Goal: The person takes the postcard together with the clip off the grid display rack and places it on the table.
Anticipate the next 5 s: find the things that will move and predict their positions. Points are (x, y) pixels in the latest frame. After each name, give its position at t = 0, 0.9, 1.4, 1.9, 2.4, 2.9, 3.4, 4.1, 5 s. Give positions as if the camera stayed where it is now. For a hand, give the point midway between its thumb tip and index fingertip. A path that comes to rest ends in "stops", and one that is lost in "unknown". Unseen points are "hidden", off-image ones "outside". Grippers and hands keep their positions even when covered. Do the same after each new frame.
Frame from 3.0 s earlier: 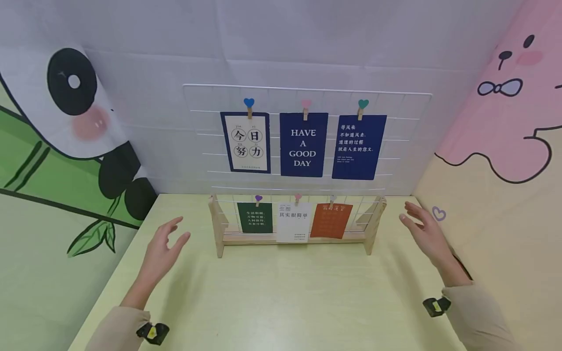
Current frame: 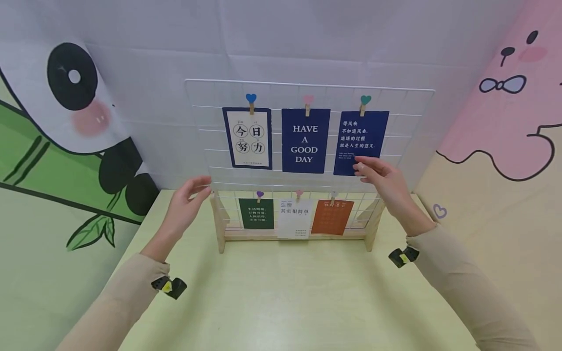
right hand: (349, 162) (324, 149) (309, 140) (298, 134) (284, 126) (271, 117) (259, 108) (246, 96) (242, 97)

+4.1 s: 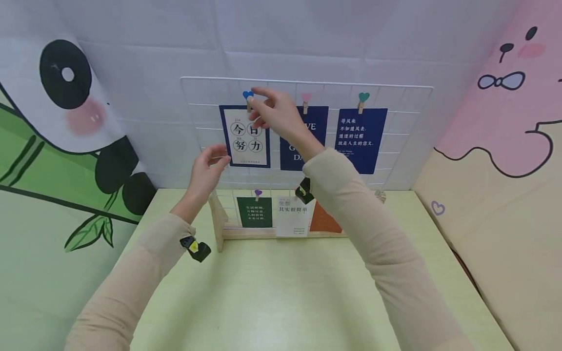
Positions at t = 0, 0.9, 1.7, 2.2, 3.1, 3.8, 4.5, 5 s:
white postcard with blue border: (245, 137) (245, 137) (246, 138) (246, 139) (243, 141) (243, 146) (243, 155) (237, 158)
wooden clip with blue heart: (248, 98) (246, 98) (247, 99) (249, 95) (253, 104) (269, 118) (285, 134) (300, 141)
left hand: (221, 152) (222, 153) (223, 154) (224, 155) (220, 159) (219, 164) (219, 172) (214, 176)
right hand: (243, 94) (239, 95) (239, 94) (242, 89) (246, 98) (262, 112) (278, 127) (292, 135)

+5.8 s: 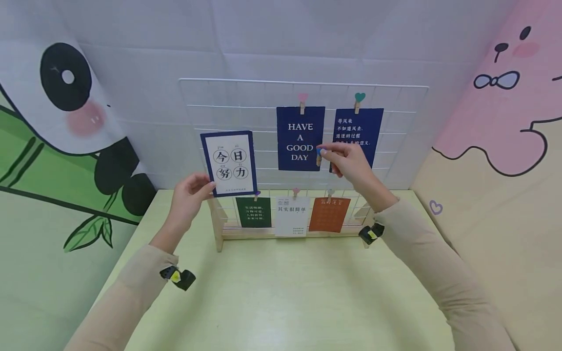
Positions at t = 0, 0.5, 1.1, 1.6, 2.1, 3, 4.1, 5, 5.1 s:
white postcard with blue border: (229, 164) (224, 170) (215, 179) (209, 189) (206, 197) (195, 219) (183, 242) (167, 259) (166, 261)
wooden clip with blue heart: (320, 156) (333, 165) (349, 176) (360, 188) (372, 200) (392, 216) (406, 235) (412, 242) (413, 243)
left hand: (207, 180) (202, 187) (195, 196) (189, 206) (186, 214) (174, 236) (160, 255) (146, 272) (145, 274)
right hand: (312, 150) (326, 160) (341, 171) (352, 183) (362, 193) (383, 211) (398, 229) (402, 237) (403, 239)

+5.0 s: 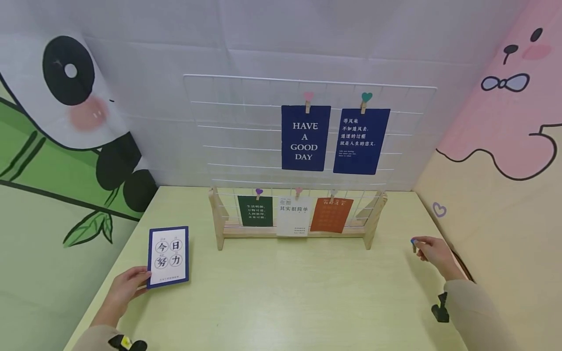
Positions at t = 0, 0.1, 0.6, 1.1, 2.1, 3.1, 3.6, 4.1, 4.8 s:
white postcard with blue border: (168, 256) (167, 258) (164, 260) (166, 264) (165, 265) stops
wooden clip with blue heart: (414, 245) (415, 246) (421, 250) (423, 256) (421, 259) (424, 263) stops
left hand: (147, 269) (145, 271) (141, 274) (141, 275) (134, 275) (132, 256) (147, 241) (160, 232) (175, 224)
right hand: (405, 239) (406, 241) (412, 249) (415, 254) (414, 259) (419, 246) (411, 234) (402, 226) (389, 218)

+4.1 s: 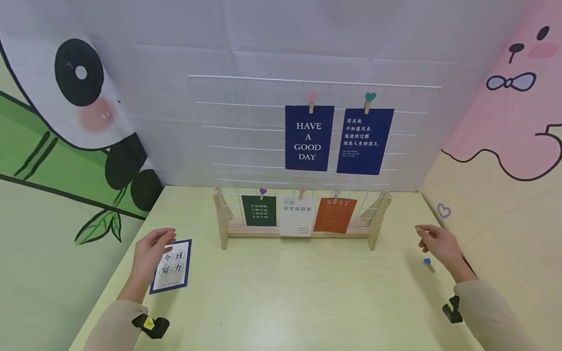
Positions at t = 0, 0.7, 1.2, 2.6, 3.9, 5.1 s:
left hand: (165, 231) (180, 222) (193, 222) (226, 220) (244, 217) (256, 202)
right hand: (406, 227) (393, 219) (382, 214) (348, 207) (331, 201) (324, 186)

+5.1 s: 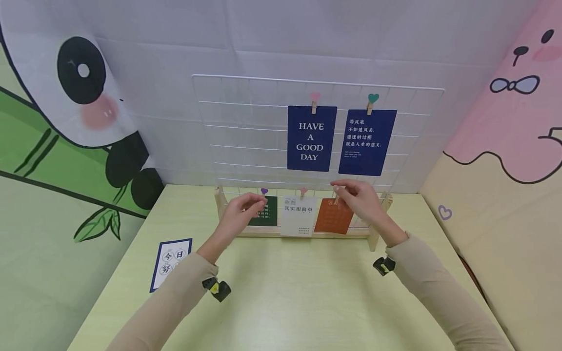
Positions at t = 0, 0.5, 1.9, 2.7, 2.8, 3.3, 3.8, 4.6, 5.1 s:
left hand: (257, 201) (260, 196) (269, 173) (275, 163) (276, 162) (280, 158) (284, 160) stops
right hand: (325, 187) (324, 178) (326, 148) (322, 127) (320, 124) (318, 104) (313, 100) (306, 94) (306, 95)

